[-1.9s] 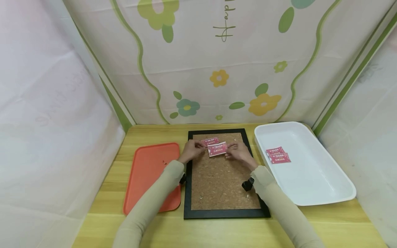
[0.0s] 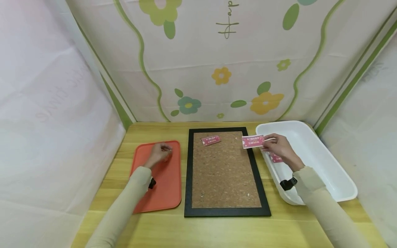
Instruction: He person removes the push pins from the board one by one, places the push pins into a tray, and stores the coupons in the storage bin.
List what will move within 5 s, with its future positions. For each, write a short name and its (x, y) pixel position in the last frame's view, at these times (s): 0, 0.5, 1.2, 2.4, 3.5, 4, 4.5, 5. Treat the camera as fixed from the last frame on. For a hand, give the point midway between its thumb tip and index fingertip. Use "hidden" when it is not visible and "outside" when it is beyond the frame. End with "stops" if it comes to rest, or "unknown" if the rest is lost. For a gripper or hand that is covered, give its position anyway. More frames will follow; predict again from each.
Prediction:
pink coupon: (253, 141) (270, 143) (282, 155) (282, 161) stops
small metal push pin: (172, 150) (171, 153) (170, 156) (170, 158) hidden hidden hidden hidden
left hand: (170, 152) (169, 154) (168, 156) (168, 157) (172, 149) (178, 146) (188, 144) (198, 139)
right hand: (265, 141) (283, 143) (297, 156) (300, 161) (280, 139) (259, 136) (244, 139) (233, 139)

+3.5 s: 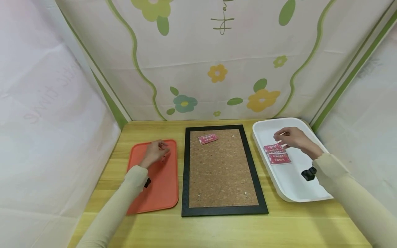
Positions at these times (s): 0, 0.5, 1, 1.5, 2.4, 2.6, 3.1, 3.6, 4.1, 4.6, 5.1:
left hand: (168, 148) (174, 145) (185, 143) (194, 138) (204, 137) stops
right hand: (276, 137) (256, 134) (241, 137) (230, 138) (220, 137) (219, 137) (218, 138) stops

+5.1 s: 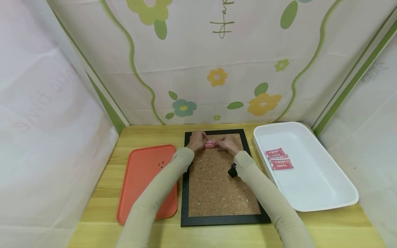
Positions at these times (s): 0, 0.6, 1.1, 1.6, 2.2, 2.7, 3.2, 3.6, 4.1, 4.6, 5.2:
pink coupon: (210, 144) (210, 145) (210, 144) (208, 143) (210, 144) (215, 145) (224, 144) (233, 143) (244, 144) (263, 146) (282, 152)
small metal push pin: hidden hidden hidden (204, 139) (199, 141) (193, 142) (183, 142) (175, 147) (168, 152) (164, 156) (161, 159)
left hand: (206, 142) (207, 141) (208, 142) (204, 140) (199, 142) (192, 143) (181, 144) (173, 148) (167, 154) (162, 157) (159, 161)
right hand: (216, 144) (216, 144) (215, 144) (216, 143) (218, 144) (224, 143) (233, 142) (244, 141) (256, 143) (276, 147) (296, 152)

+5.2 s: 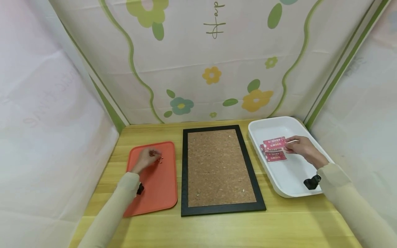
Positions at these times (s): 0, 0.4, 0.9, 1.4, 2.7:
pink coupon: (275, 144) (276, 155) (276, 157) stops
right hand: (288, 144) (289, 155) stops

